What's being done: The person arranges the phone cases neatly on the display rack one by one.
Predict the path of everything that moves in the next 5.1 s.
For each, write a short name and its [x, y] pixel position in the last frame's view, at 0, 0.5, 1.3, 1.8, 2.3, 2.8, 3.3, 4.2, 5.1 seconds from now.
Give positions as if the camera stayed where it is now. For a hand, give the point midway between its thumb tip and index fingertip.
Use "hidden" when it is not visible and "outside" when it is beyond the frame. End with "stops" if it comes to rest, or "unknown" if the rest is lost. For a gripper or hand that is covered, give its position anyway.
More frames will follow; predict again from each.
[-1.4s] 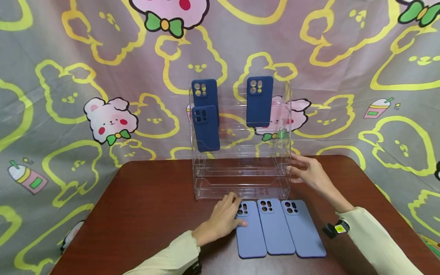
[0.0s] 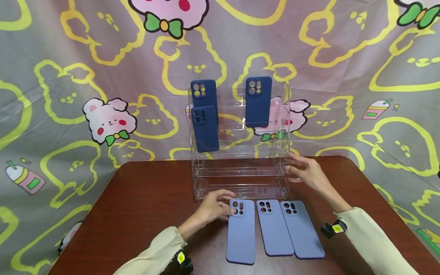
light blue phone case: [241, 231] [238, 226] [236, 200] [235, 192] [238, 164] [246, 134] [246, 121] [253, 128] [253, 128]
left hand: [235, 205] [233, 200] [228, 181] [228, 175] [229, 144] [236, 113] [236, 102] [244, 109] [236, 116]

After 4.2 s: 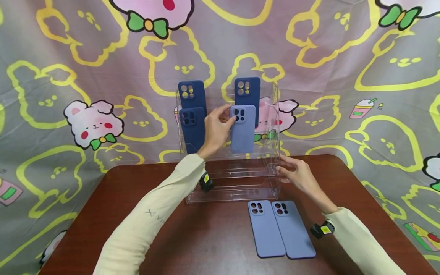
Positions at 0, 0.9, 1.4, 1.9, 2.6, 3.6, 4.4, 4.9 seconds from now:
left hand: [233, 110] [225, 117] [197, 129] [179, 149] [183, 162] stops
right hand: [278, 161] [279, 162] [278, 161] [279, 161] [278, 162] [278, 176] [287, 208] [292, 206]

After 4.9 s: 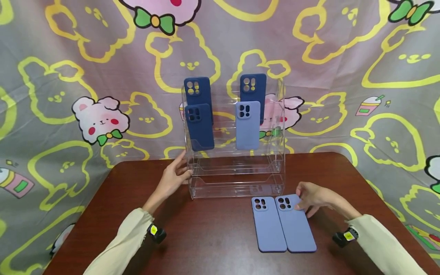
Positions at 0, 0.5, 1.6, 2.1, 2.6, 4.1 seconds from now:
light blue phone case: [296, 223] [303, 221] [258, 165] [229, 145] [211, 145] [205, 153]
right hand: [296, 203] [300, 196] [269, 145] [238, 127] [219, 129] [215, 137]

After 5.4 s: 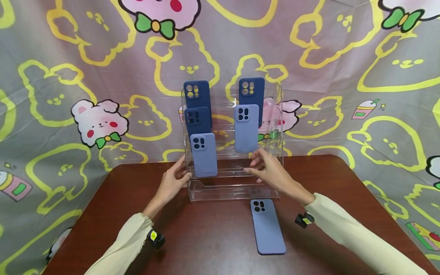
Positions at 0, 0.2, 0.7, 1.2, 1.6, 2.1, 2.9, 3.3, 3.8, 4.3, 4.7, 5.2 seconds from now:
light blue phone case: [267, 226] [267, 226] [267, 226] [267, 227] [269, 227] [268, 226] [263, 226] [254, 203] [253, 171] [253, 145] [252, 142] [249, 148]
right hand: [247, 165] [252, 177] [263, 205] [266, 214] [266, 212] [268, 208] [266, 213] [260, 197] [262, 170] [265, 138] [262, 135] [257, 139]

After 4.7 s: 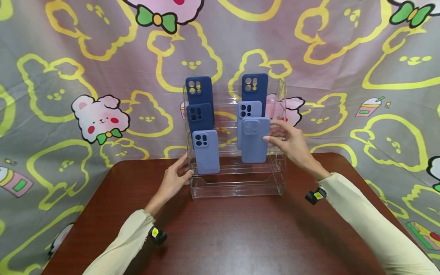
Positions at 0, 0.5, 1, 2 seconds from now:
light blue phone case: [255, 140] [252, 146] [252, 149] [252, 150]
right hand: [266, 132] [260, 137] [262, 143] [267, 147]

